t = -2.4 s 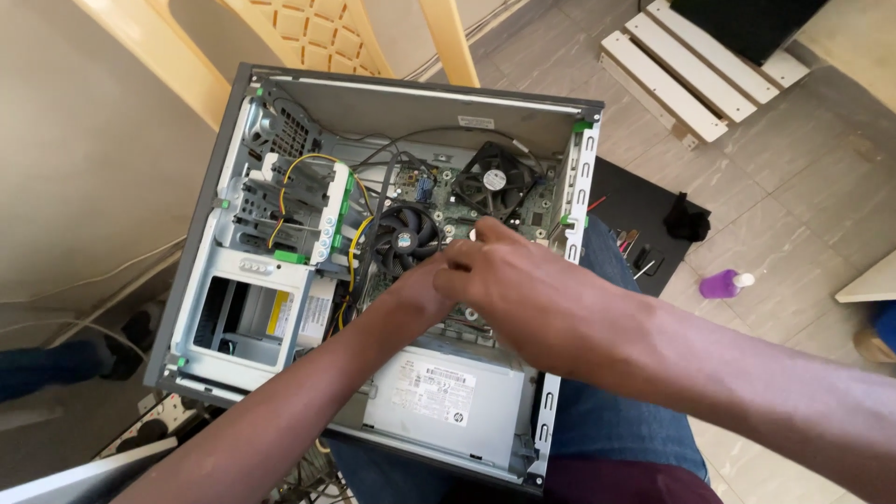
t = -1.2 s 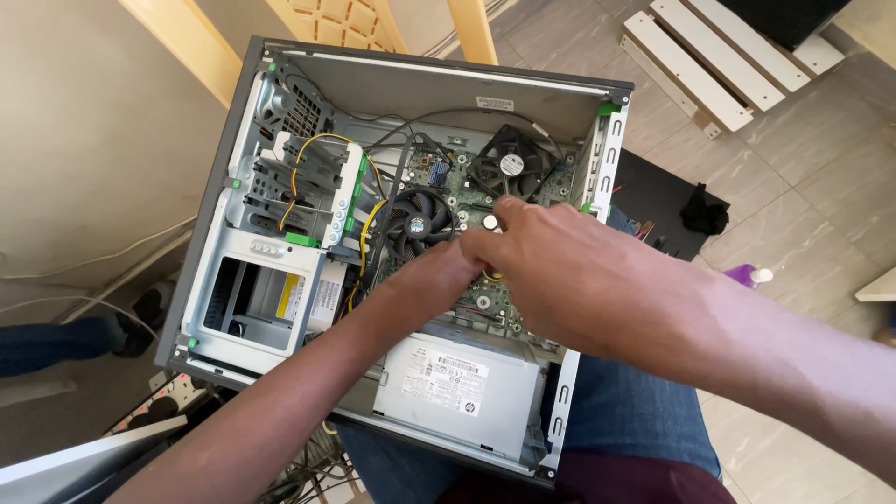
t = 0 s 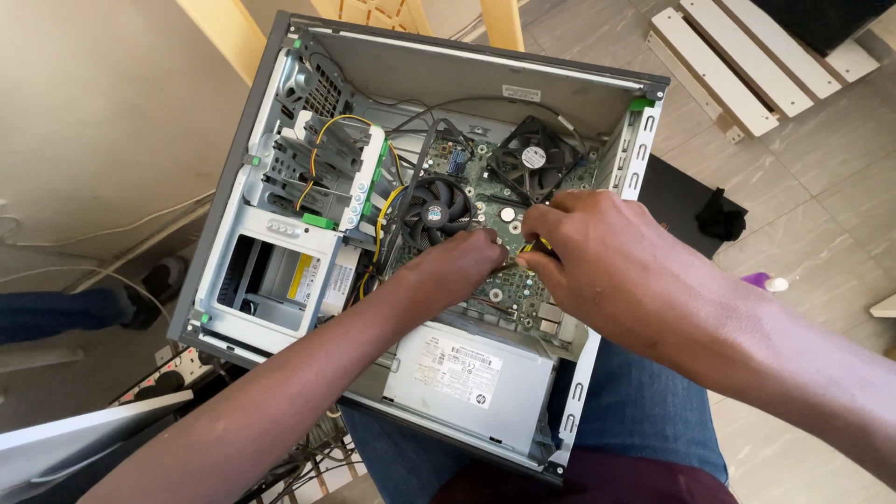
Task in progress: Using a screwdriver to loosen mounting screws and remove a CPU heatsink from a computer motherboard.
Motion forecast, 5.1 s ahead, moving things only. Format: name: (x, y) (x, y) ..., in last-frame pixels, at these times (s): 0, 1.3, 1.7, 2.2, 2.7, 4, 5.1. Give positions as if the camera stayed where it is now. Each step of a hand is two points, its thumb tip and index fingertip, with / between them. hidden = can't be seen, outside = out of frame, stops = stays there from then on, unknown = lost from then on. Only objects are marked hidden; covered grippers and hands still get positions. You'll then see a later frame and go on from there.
yellow and black screwdriver: (532, 246) (539, 262) (542, 264) (543, 265) (545, 264) (547, 266) (538, 266)
left hand: (486, 271)/(489, 281) (465, 272)/(490, 271) stops
right hand: (519, 259)/(533, 242) (546, 267)/(545, 236) (549, 269)/(549, 240) (551, 271)/(549, 238) (557, 265)/(554, 237) (555, 268)/(554, 239) (548, 273)/(546, 242)

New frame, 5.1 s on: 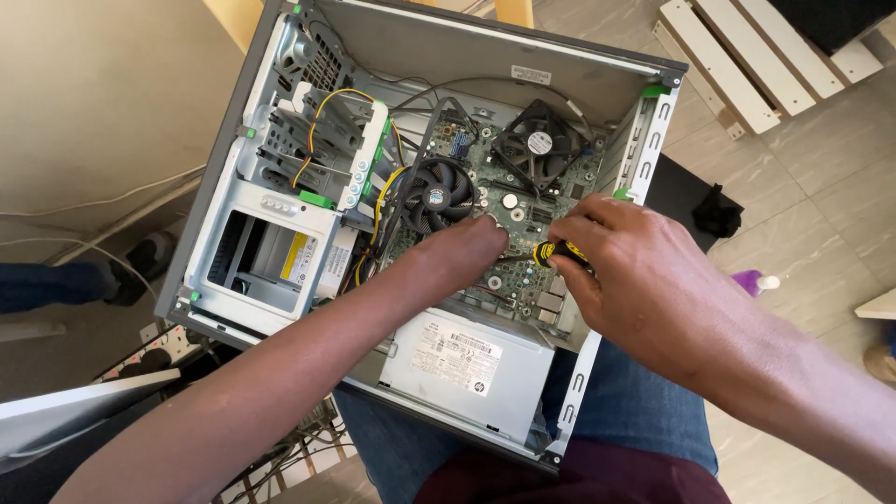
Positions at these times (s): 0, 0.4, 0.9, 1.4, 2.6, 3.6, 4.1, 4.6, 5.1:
yellow and black screwdriver: (543, 253) (535, 254) (524, 238) (525, 246) (538, 240) (693, 215) (518, 291) (539, 240) (556, 219)
small metal screw: hidden hidden hidden hidden hidden (496, 191) (550, 216) (604, 216) (632, 195)
left hand: (460, 258)/(488, 259) (465, 252)/(488, 265) (489, 255)/(490, 266) (479, 257)/(492, 250) (494, 250)/(494, 267) (493, 197)/(499, 207) (543, 210)/(572, 229) (601, 210)/(603, 250) (629, 187)/(631, 202)
right hand: (554, 261)/(551, 229) (558, 277)/(542, 238) (508, 258)/(512, 189) (510, 238)/(548, 226) (539, 252)/(539, 230) (710, 258)/(694, 247) (577, 289)/(591, 245) (607, 234)/(612, 206) (631, 197)/(641, 190)

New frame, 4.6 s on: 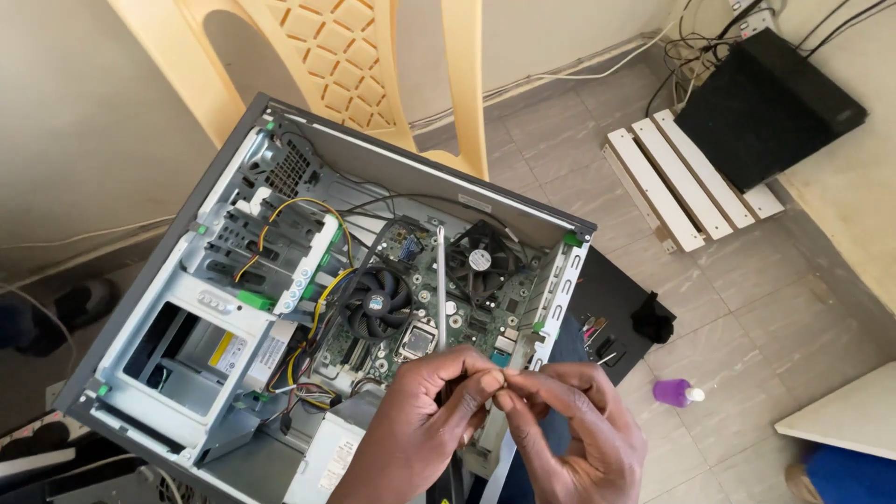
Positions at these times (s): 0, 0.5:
yellow and black screwdriver: (444, 392) (464, 369)
small metal screw: (503, 377) (532, 356)
left hand: (500, 372)/(502, 406) (528, 350)/(533, 359)
right hand: (504, 395)/(510, 368) (529, 360)/(539, 353)

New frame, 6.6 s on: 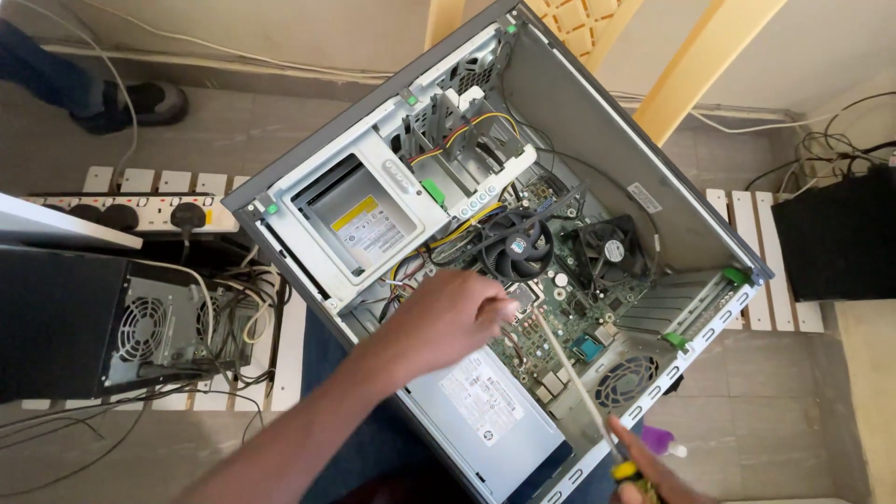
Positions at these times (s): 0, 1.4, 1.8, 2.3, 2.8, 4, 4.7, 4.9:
yellow and black screwdriver: (619, 459) (554, 352) (562, 354) (533, 342) (570, 330) (556, 339) (564, 344) (566, 345)
left hand: (509, 303)/(499, 338) (452, 306)/(445, 320) (451, 313)/(442, 326) (456, 312)/(458, 322) (465, 311)/(456, 327) (465, 346)/(500, 304) (577, 390)/(578, 371) (557, 347)/(550, 329)
right hand: (622, 467)/(611, 413) (569, 361)/(559, 334) (566, 365)/(560, 343) (578, 386)/(573, 370) (580, 331)/(576, 335) (570, 356)/(559, 329) (624, 455)/(603, 406) (629, 394)/(621, 380)

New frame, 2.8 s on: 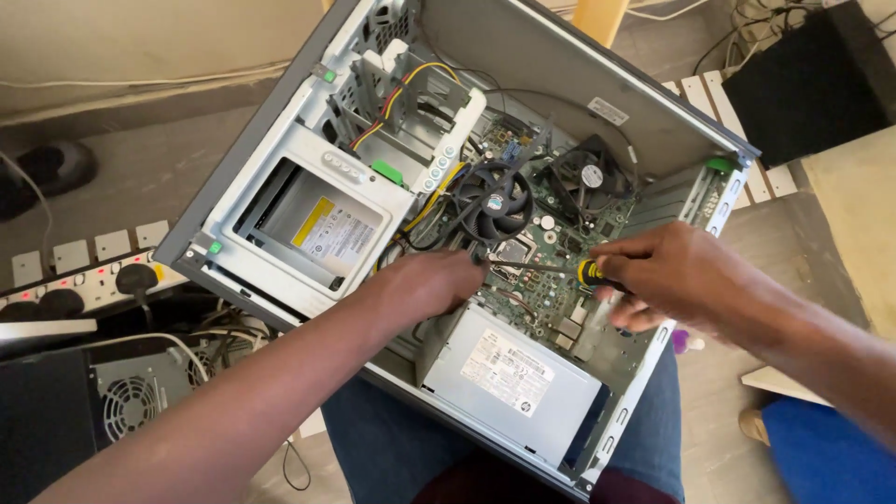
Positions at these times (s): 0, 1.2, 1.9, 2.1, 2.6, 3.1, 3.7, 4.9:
yellow and black screwdriver: (585, 272) (571, 283) (579, 285) (582, 286) (587, 288) (587, 298) (594, 282) (588, 295)
left hand: (466, 278)/(460, 297) (478, 317)/(502, 263) (601, 327)/(596, 306) (572, 290)/(559, 273) (475, 256)/(488, 258) (458, 285)/(493, 254) (431, 299)/(489, 262) (442, 305)/(488, 272)
right hand: (597, 270)/(591, 274) (591, 298)/(571, 272) (656, 371)/(624, 330) (652, 314)/(641, 303) (611, 318)/(595, 304) (596, 301)/(570, 286) (628, 313)/(566, 276) (586, 282)/(573, 262)

